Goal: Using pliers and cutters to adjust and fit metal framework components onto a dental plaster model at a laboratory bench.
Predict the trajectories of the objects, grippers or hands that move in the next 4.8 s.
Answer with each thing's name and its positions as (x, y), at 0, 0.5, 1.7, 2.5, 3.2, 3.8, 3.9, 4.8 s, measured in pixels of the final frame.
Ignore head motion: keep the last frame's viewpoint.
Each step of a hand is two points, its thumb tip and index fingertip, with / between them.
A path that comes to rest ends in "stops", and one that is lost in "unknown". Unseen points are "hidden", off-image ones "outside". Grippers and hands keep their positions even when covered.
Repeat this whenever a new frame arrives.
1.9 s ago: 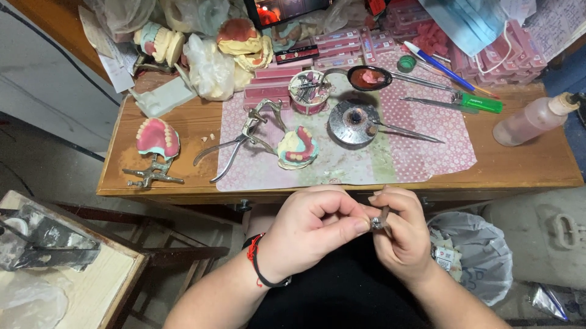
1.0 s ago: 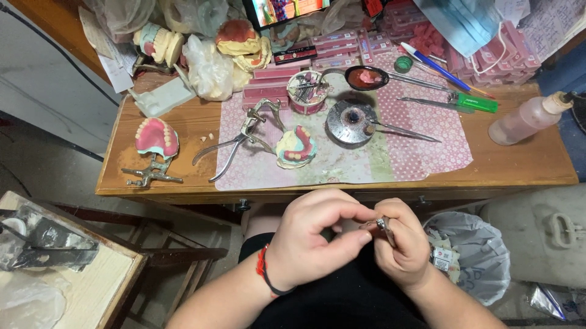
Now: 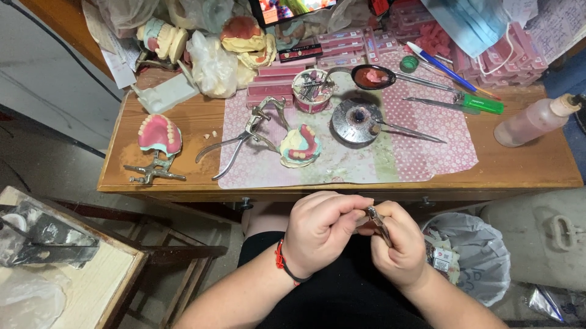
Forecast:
silver metal pliers: (380, 226) (377, 226) (385, 222) (370, 235) (368, 241) (372, 239) stops
small wire clasp piece: (366, 218) (361, 215) hidden hidden hidden hidden hidden (346, 215)
left hand: (360, 212)/(367, 204) (356, 214)/(358, 212) (355, 225)/(351, 226) (348, 216)/(335, 224) (343, 233)/(340, 225) (348, 225)/(343, 215) (352, 227)/(345, 210) (343, 223)/(347, 215)
right hand: (379, 222)/(362, 227) (376, 218)/(362, 225) (371, 228)/(361, 219) (374, 248)/(347, 236) (371, 257)/(346, 254) (375, 251)/(360, 260) (377, 248)/(363, 257) (382, 247)/(366, 256)

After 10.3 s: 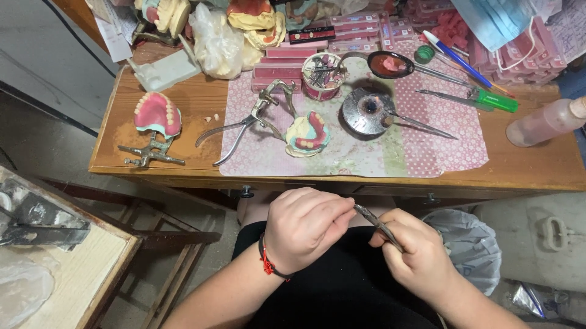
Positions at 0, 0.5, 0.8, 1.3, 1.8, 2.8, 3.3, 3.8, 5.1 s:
silver metal pliers: (381, 228) (378, 228) (373, 226) (376, 227) (378, 228) (468, 196) (479, 144) (461, 133) (474, 130)
wooden drawer with small dental tools: (247, 185) (247, 185) (247, 185) (247, 185) (247, 185) (247, 185) (247, 185) (255, 186) (250, 207)
left hand: (353, 208)/(350, 204) (352, 212)/(349, 210) (352, 215)/(345, 216) (356, 224)/(352, 223) (358, 225)/(354, 227) (415, 170)/(408, 172) (419, 146)/(421, 147) (301, 195)/(280, 215) (263, 257)/(255, 244)
right hand: (390, 236)/(376, 243) (389, 232)/(370, 229) (384, 233)/(368, 221) (385, 229)/(372, 225) (384, 223)/(375, 221) (470, 210)/(454, 192) (485, 161)/(487, 147) (464, 143)/(477, 135) (444, 260)/(466, 267)

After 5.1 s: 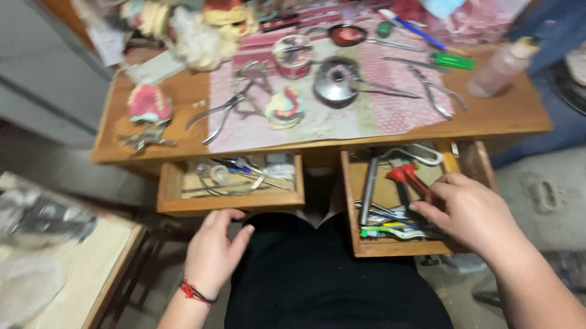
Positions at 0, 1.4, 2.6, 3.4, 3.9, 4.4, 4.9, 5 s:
red and black wire cutters: (407, 186) (374, 172) (305, 182) (308, 166) (291, 202) stops
wooden drawer with small dental tools: (233, 186) (218, 220) stops
coil of metal wire: (224, 181) (175, 189) (261, 211) (203, 180) (212, 197) (220, 190) stops
left hand: (249, 229)/(242, 219) (144, 201)/(149, 200) (233, 187)/(233, 187) (182, 213)/(191, 194) (231, 212)/(231, 194) (250, 216)/(256, 193) stops
right hand: (415, 206)/(435, 210) (368, 204)/(366, 184) (301, 203)/(295, 195) (299, 200)/(307, 187) (315, 220)/(278, 212) (317, 217)/(290, 220) stops

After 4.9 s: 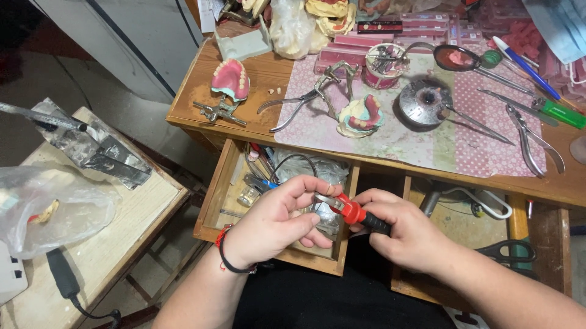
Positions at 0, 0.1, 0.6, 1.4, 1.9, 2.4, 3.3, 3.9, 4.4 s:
silver metal pliers: (530, 138) (530, 138) (530, 138) (530, 138) (530, 138) (530, 138) (530, 138) (528, 134) outside
red and black wire cutters: (355, 213) (355, 213) (356, 214) (356, 233) (383, 230) (497, 242) hidden hidden hidden
wooden drawer with small dental tools: (277, 206) (277, 206) (277, 206) (277, 206) (277, 206) (277, 206) (290, 169) (300, 155) (290, 149)
wooden drawer with scissors and large tools: (481, 243) (481, 243) (481, 243) (481, 243) (481, 243) (481, 243) (485, 203) (487, 186) (487, 186)
coil of metal wire: (296, 181) (296, 181) (297, 183) (331, 190) (273, 182) (288, 191) (307, 165) hidden hidden
left hand: (319, 217)/(331, 195) (319, 217)/(329, 195) (319, 218)/(331, 197) (329, 227)/(330, 235) (298, 237)/(293, 246) (315, 234)/(303, 239) (290, 170)/(287, 171) (289, 142)/(288, 149) (314, 149)/(314, 147)
right hand: (378, 237)/(353, 231) (379, 237)/(352, 231) (379, 234)/(367, 223) (363, 234)/(358, 219) (403, 257)/(387, 224) (487, 266)/(518, 237) (477, 227)/(558, 202) (522, 164)/(536, 152) outside

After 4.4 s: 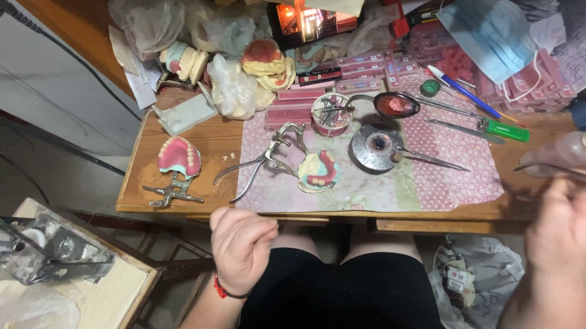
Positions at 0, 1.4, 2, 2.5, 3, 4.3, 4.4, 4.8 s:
silver metal pliers: (548, 175) (360, 232) (350, 245) (333, 249) (339, 247) (344, 260) (343, 266) (341, 250)
short cut wire piece: hidden hidden (334, 244) (312, 235) (320, 238) (328, 256) (330, 263) (332, 253)
left hand: (273, 229)/(274, 225) (308, 229)/(300, 237) (338, 255)/(327, 251) (308, 243)/(299, 243) (318, 247)/(309, 248) (323, 259)/(321, 257) (324, 266)/(324, 263) (327, 260)/(326, 256)
right hand: (560, 178)/(540, 188) (345, 237)/(344, 233) (340, 250)/(340, 243) (336, 256)/(315, 252) (344, 253)/(323, 249) (344, 257)/(340, 280) (342, 270)/(342, 286) (338, 245)/(336, 256)

